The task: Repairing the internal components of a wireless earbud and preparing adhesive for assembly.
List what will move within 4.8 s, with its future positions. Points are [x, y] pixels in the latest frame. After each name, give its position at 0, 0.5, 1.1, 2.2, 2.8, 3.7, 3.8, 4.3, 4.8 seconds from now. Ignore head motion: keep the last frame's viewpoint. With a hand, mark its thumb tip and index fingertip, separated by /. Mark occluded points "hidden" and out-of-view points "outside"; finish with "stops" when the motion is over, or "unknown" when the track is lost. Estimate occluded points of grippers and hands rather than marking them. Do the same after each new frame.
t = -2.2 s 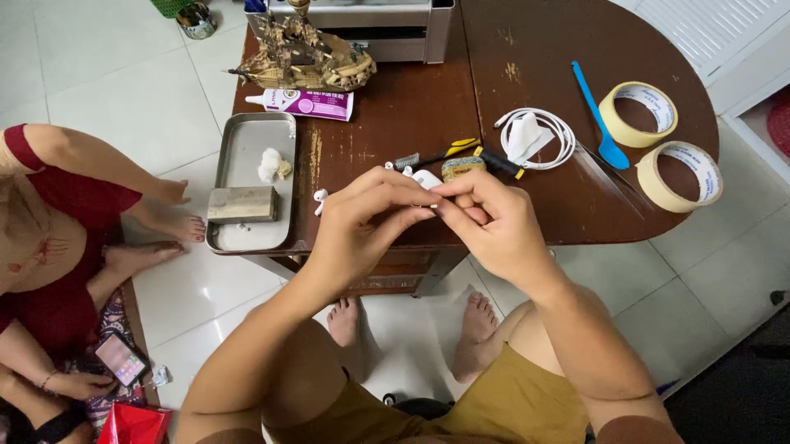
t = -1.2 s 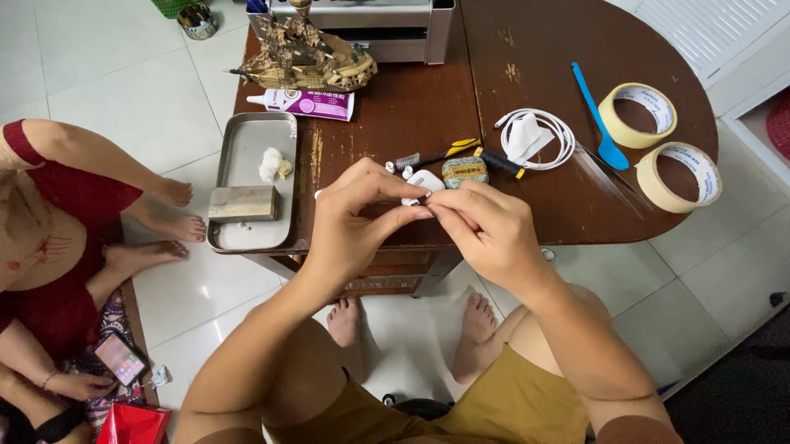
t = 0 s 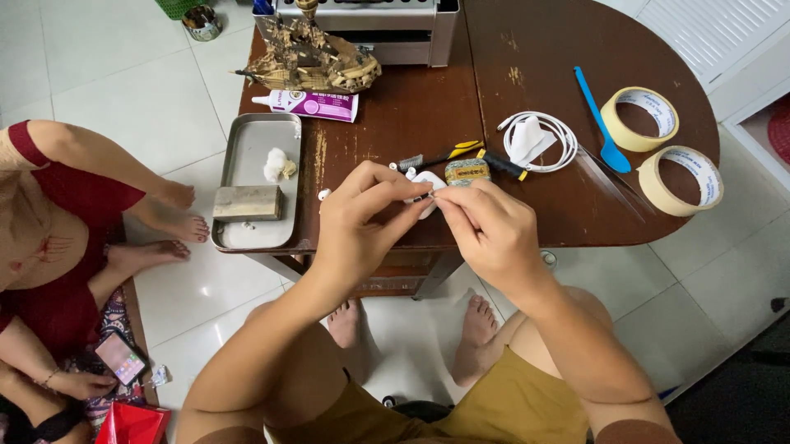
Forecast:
opened white wireless earbud: [421, 197] [423, 195] [422, 197] [432, 199] [434, 200] [437, 202] stops

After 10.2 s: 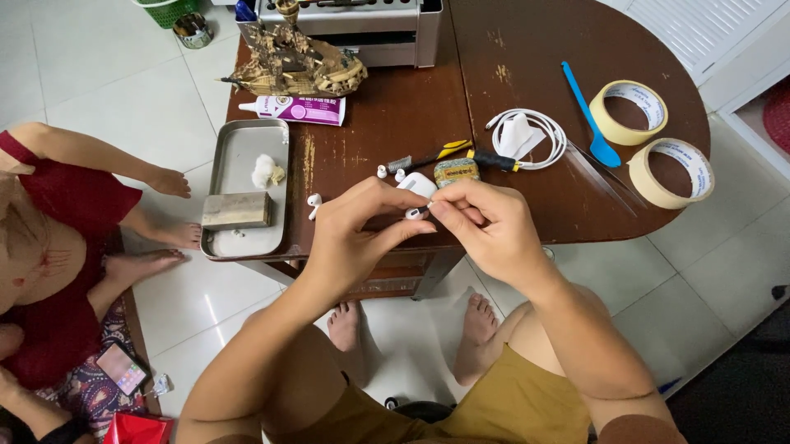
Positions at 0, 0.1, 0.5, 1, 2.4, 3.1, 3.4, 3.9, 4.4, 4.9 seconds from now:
left hand: [430, 224]/[425, 200] [429, 227]/[425, 200] [430, 229]/[425, 203] [433, 232]/[423, 205] [430, 220]/[418, 195] [428, 219]/[417, 196] [430, 221]/[423, 197] [428, 224]/[425, 204] [430, 223]/[427, 208] [431, 224]/[427, 183]

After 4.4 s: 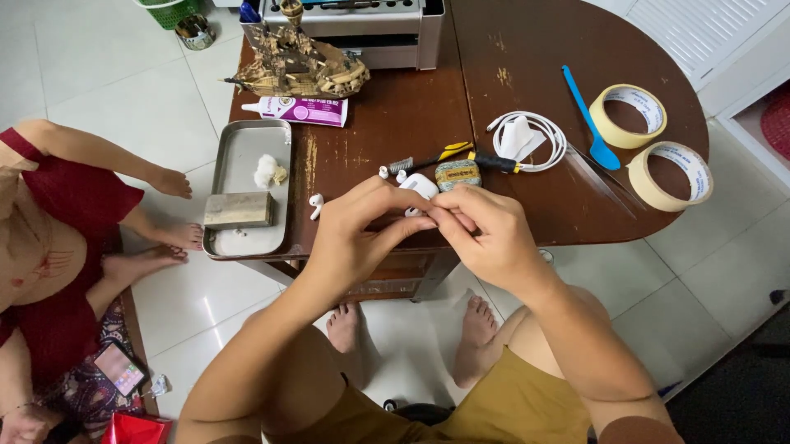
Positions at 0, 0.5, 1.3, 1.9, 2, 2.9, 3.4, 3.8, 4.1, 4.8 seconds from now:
left hand: [431, 223]/[429, 208] [432, 224]/[429, 184] [428, 221]/[429, 196] [429, 223]/[430, 197] [429, 223]/[430, 198] [424, 218]/[422, 192] [425, 217]/[417, 193] [425, 216]/[416, 193] [422, 211]/[412, 186] [423, 212]/[418, 189]
right hand: [436, 207]/[429, 209] [436, 206]/[427, 212] [440, 204]/[432, 217] [439, 205]/[434, 216] [440, 206]/[435, 216] [437, 204]/[426, 208] [434, 205]/[423, 208] [434, 204]/[423, 207] [432, 203]/[419, 204] [444, 193]/[432, 191]

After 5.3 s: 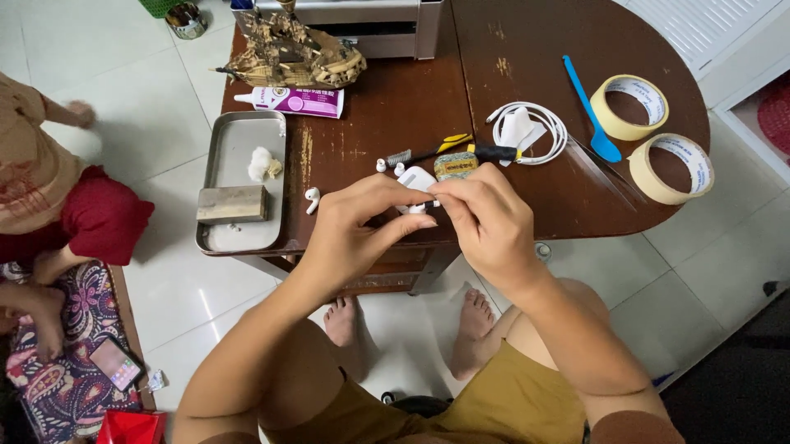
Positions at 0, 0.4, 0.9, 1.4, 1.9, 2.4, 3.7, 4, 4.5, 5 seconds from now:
left hand: [429, 220]/[429, 199] [425, 214]/[429, 199] [423, 212]/[430, 199] [425, 214]/[428, 198] [423, 212]/[428, 198] [425, 215]/[430, 201] [425, 214]/[432, 202] [425, 215]/[413, 190] [429, 216]/[434, 207] [427, 214]/[426, 200]

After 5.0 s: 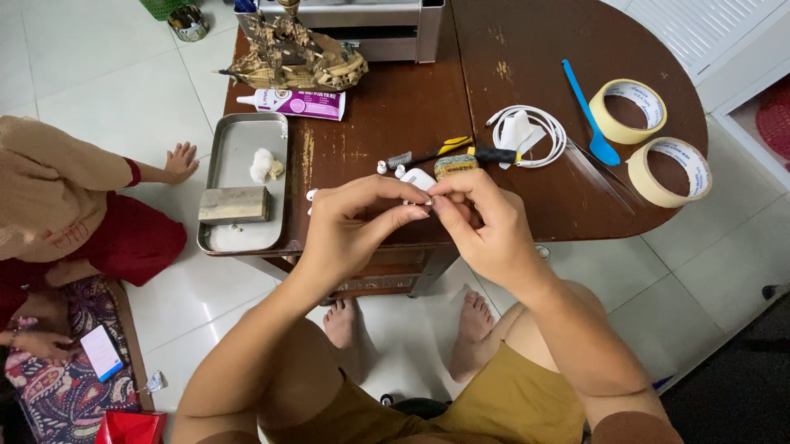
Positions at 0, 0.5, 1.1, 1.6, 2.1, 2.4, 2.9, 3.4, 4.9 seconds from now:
right hand: [434, 196]/[428, 188] [437, 197]/[425, 190] [439, 197]/[423, 195] [438, 201]/[425, 198] [437, 200]/[426, 201] [439, 201]/[427, 201] [440, 203]/[429, 206] [438, 202]/[430, 204] [440, 196]/[424, 193]

